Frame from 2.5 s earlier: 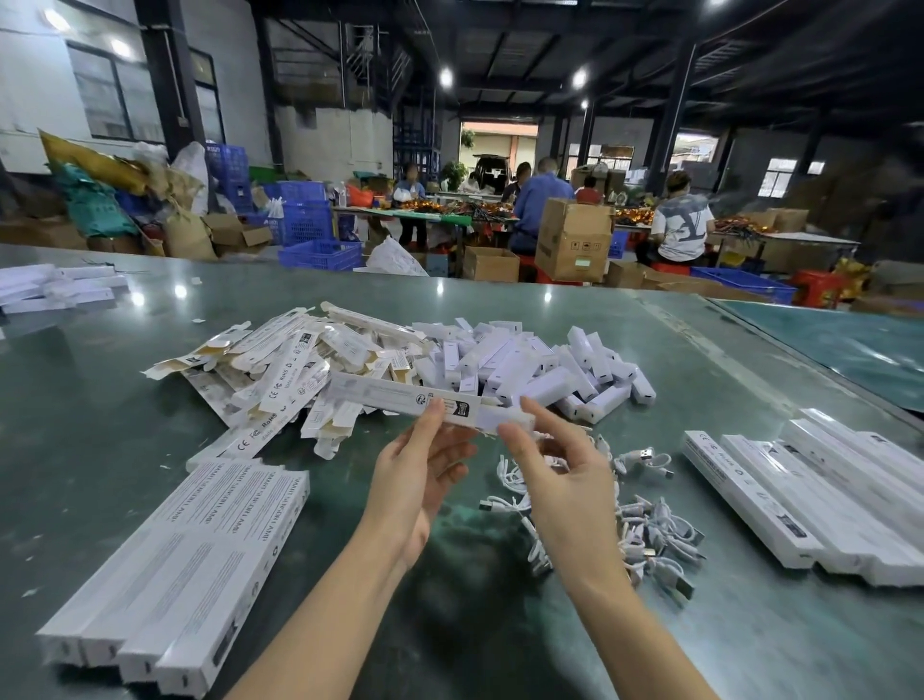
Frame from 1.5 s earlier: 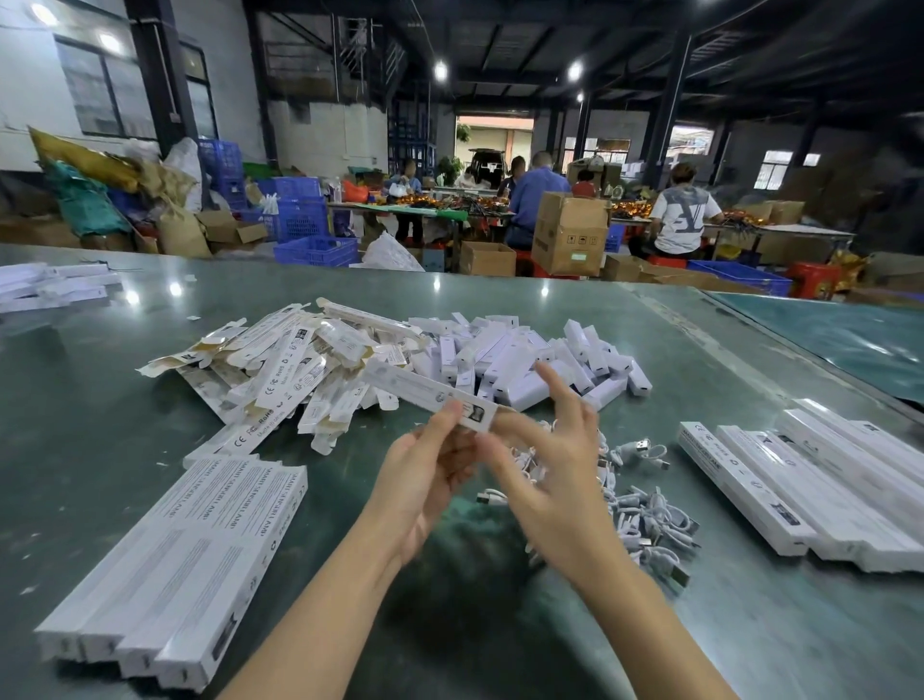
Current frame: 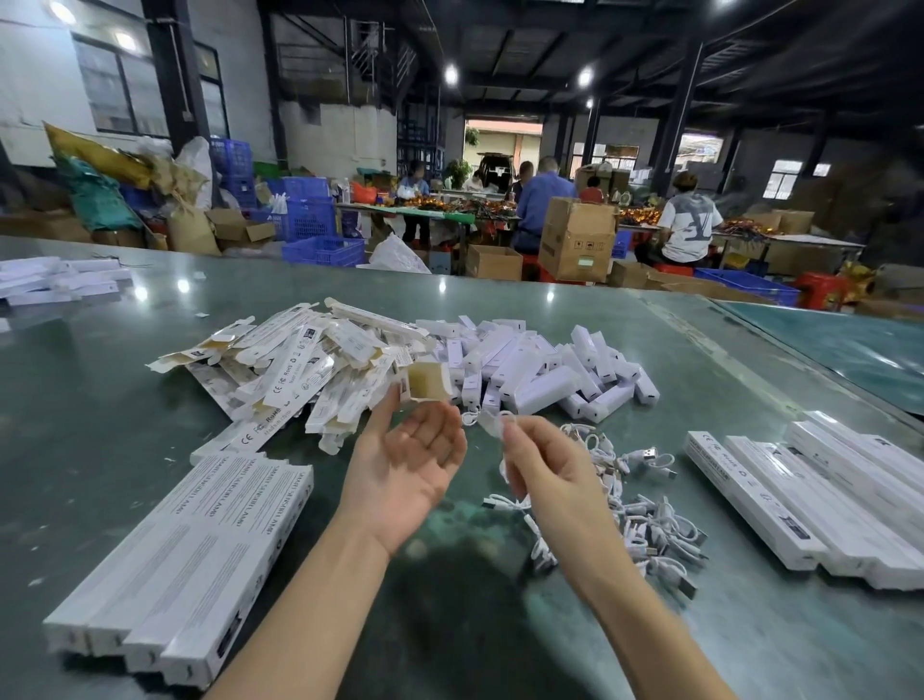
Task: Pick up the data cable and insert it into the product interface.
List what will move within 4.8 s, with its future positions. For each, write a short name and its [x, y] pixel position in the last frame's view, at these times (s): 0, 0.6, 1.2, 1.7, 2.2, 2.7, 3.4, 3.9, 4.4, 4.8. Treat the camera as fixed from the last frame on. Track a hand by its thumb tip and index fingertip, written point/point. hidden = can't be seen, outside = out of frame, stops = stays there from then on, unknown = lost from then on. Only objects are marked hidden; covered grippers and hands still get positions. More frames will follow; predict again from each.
long white printed box: [416, 382] [433, 388] [405, 385] [415, 389] [421, 395] [431, 401] [438, 406] [432, 406] [440, 405] [440, 412]
coiled white data cable: [492, 423] [475, 457] [448, 429] [475, 433] [491, 440] hidden hidden hidden hidden hidden
left hand: [409, 381]/[437, 399] [436, 382]/[462, 398] [393, 373]/[418, 396] [437, 394]/[451, 419] [443, 398]/[458, 424] [454, 403]/[464, 434] [467, 409]/[479, 437] [474, 416]/[486, 430] [486, 424]/[498, 440] [489, 432]/[501, 446]
right hand: [500, 423]/[488, 442] [478, 456]/[503, 470] [465, 447]/[464, 435] [484, 442]/[492, 448] [498, 444]/[504, 450] [516, 440]/[525, 459] [511, 447]/[515, 460] [512, 450]/[516, 463] [506, 444]/[516, 463] [502, 459]/[503, 455]

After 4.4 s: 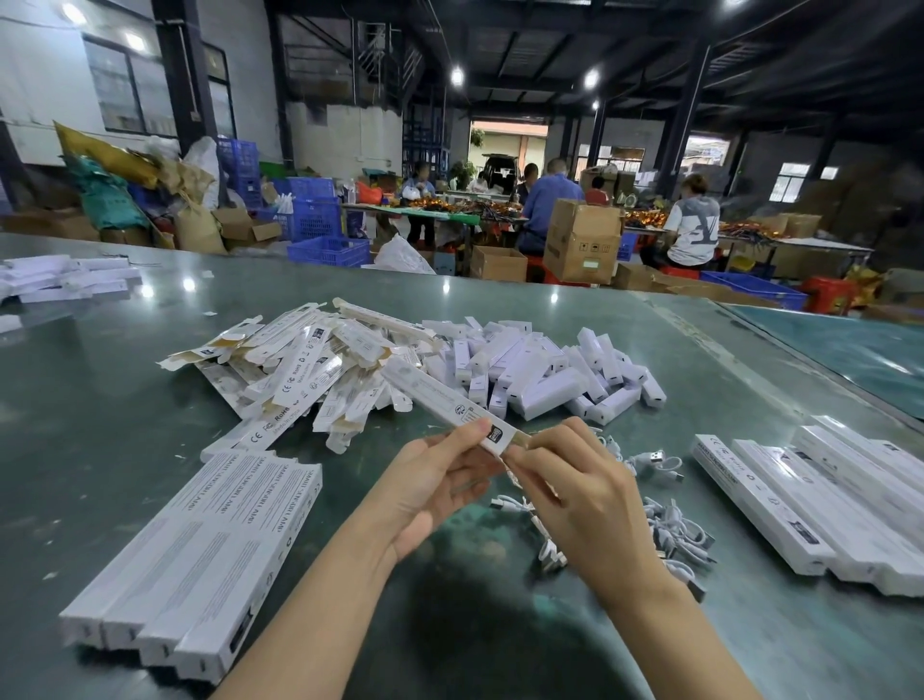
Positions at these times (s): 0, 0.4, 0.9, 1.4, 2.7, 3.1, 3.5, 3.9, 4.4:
long white printed box: [449, 406] [449, 413] [454, 416] [460, 421] [438, 396] [443, 395] [452, 402] [457, 404] [453, 412]
left hand: [495, 425]/[507, 442] [497, 434]/[509, 448] [496, 432]/[511, 445] [505, 432]/[522, 451] [496, 434]/[492, 430] [490, 428]/[497, 424] [494, 433]/[495, 421] [500, 440]/[508, 433] [502, 446]/[508, 440]
right hand: [515, 446]/[524, 464] [510, 460]/[511, 457] [507, 456]/[512, 446] [530, 445]/[540, 452] [505, 456]/[517, 434] [514, 449]/[502, 431] [516, 457]/[509, 435] [514, 471]/[522, 447] [510, 486]/[521, 466]

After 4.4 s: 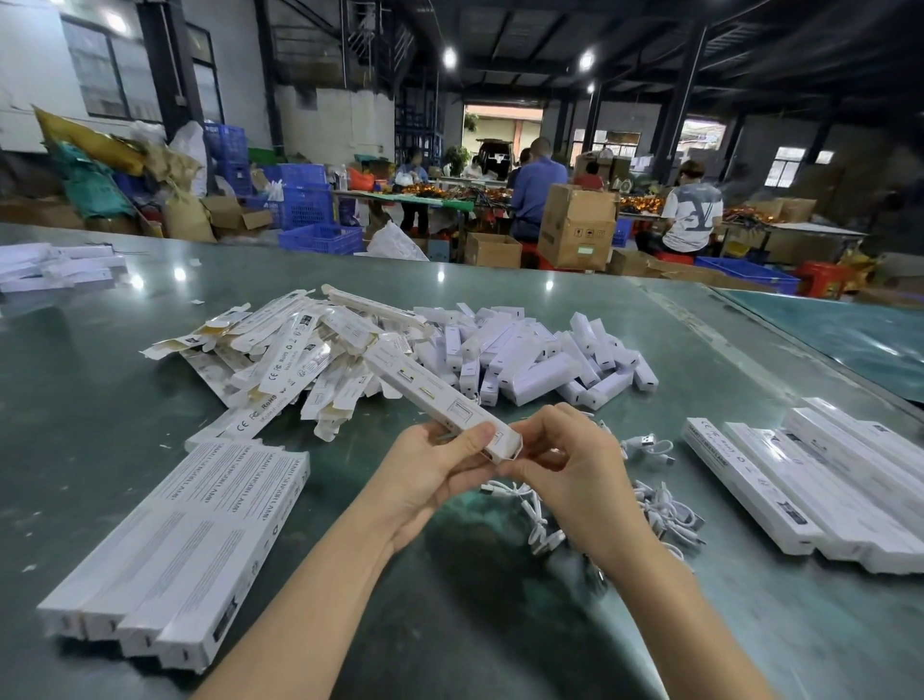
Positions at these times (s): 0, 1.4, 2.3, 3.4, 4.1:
long white printed box: [440, 397] [429, 400] [452, 408] [456, 401] [419, 417]
left hand: [490, 430]/[497, 425] [484, 411]/[498, 405] [490, 432]/[513, 441] [499, 404]/[509, 426] [439, 391]/[442, 393]
right hand: [499, 470]/[509, 450] [503, 435]/[499, 403] [491, 464]/[502, 451] [482, 446]/[478, 420] [485, 466]/[482, 432]

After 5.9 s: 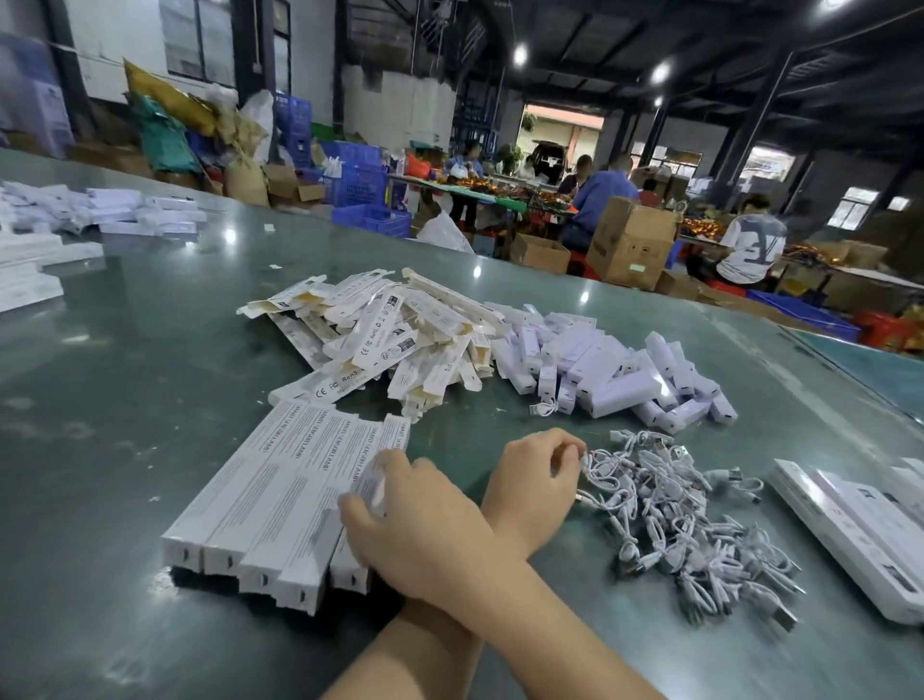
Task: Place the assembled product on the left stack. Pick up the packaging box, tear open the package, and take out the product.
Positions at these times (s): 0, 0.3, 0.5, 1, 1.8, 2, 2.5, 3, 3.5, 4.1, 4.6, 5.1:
long white printed box: [442, 369] [442, 369] [451, 365] [532, 388] [529, 393] [531, 388] [533, 390] [541, 380] [542, 381] [544, 381] [545, 377] [552, 352]
right hand: [344, 483]/[372, 467] [406, 385]/[412, 382] [415, 376]/[423, 411] [583, 416]/[552, 423] [577, 451]/[595, 442] [585, 454]/[601, 449] [595, 451]/[610, 444] [603, 443]/[617, 443] [606, 448]/[622, 458] [607, 444]/[599, 430] [608, 444]/[600, 438] [601, 449]/[615, 433]

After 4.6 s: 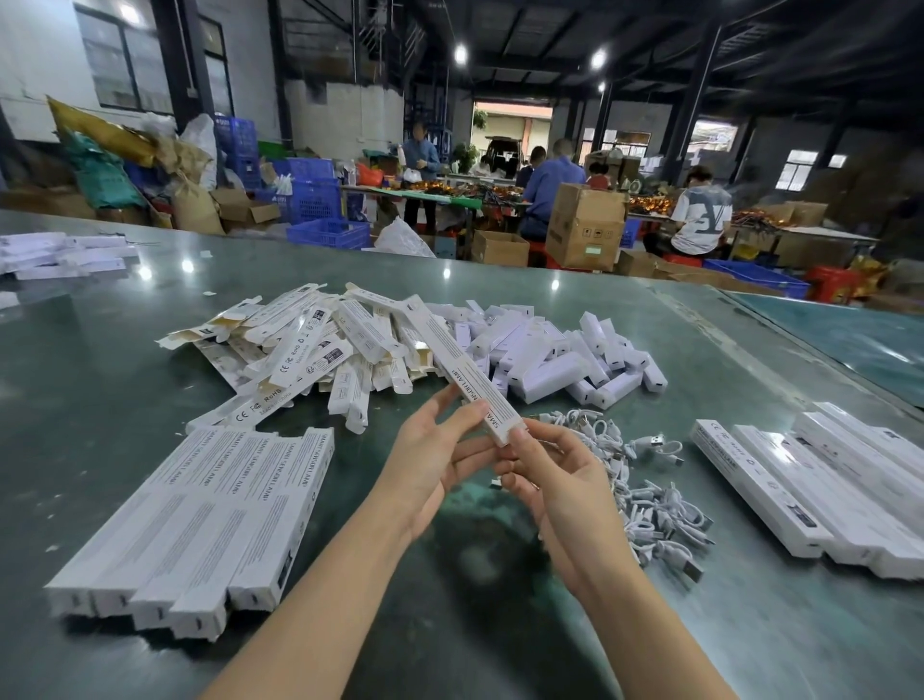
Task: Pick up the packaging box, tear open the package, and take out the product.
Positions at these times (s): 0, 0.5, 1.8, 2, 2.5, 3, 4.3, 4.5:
long white printed box: [465, 371] [470, 345] [399, 388] [391, 387] [390, 384] [387, 379] [411, 386] [430, 387]
white rectangular device: hidden hidden hidden [541, 349] [535, 411] [532, 405] [491, 401] hidden
left hand: [488, 404]/[483, 381] [490, 409]/[472, 364] [420, 384]/[405, 385] [414, 383]/[400, 387] [403, 372]/[397, 381] [413, 371]/[414, 376] [433, 375]/[449, 380] [450, 376]/[471, 383]
right hand: [512, 429]/[508, 424] [510, 434]/[522, 417] [512, 383]/[516, 372] [553, 353]/[551, 333] [571, 391]/[569, 401] [560, 400]/[562, 395] [507, 422]/[520, 393] [487, 441]/[479, 429]

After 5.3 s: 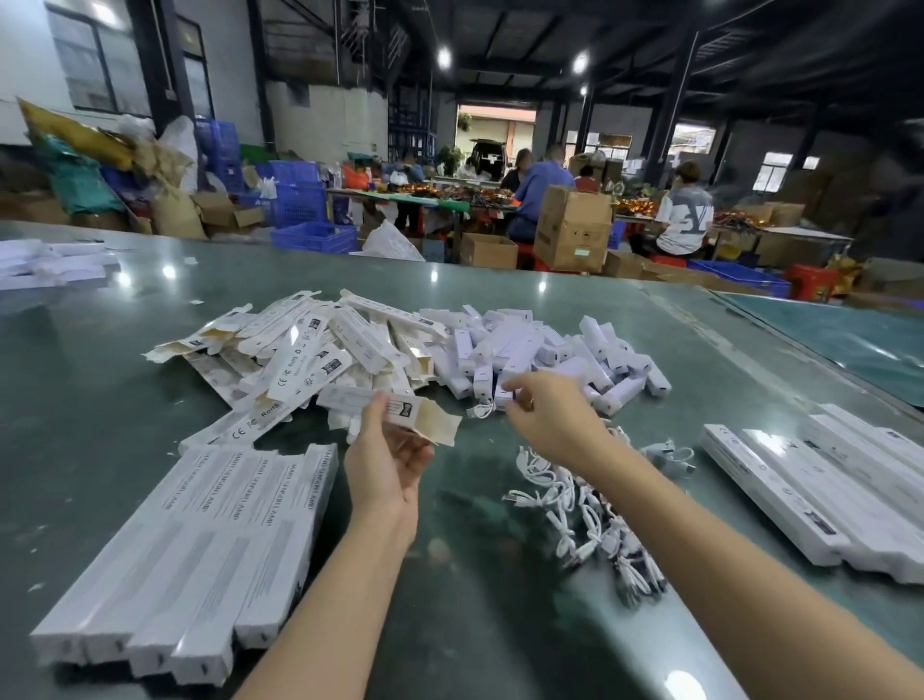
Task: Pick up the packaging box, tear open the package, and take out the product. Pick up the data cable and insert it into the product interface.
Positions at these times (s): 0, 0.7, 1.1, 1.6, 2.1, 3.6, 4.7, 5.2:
long white printed box: [375, 406] [407, 396] [457, 396] [472, 402] [459, 399] [403, 393] [439, 384] [432, 393]
coiled white data cable: [481, 410] [523, 416] [518, 421] [518, 427] [508, 440] [517, 410] hidden hidden
left hand: [394, 391]/[409, 407] [412, 384]/[430, 394] [450, 389]/[476, 394] [465, 392]/[503, 397] [448, 384]/[491, 399] [421, 382]/[443, 377] [466, 389]/[481, 381] [462, 391]/[464, 376]
right hand: [512, 395]/[505, 387] [537, 403]/[527, 387] [538, 409]/[533, 399] [530, 399]/[545, 389] [487, 432]/[496, 428] [533, 412]/[539, 420] [522, 422]/[519, 420] [521, 418]/[529, 425]

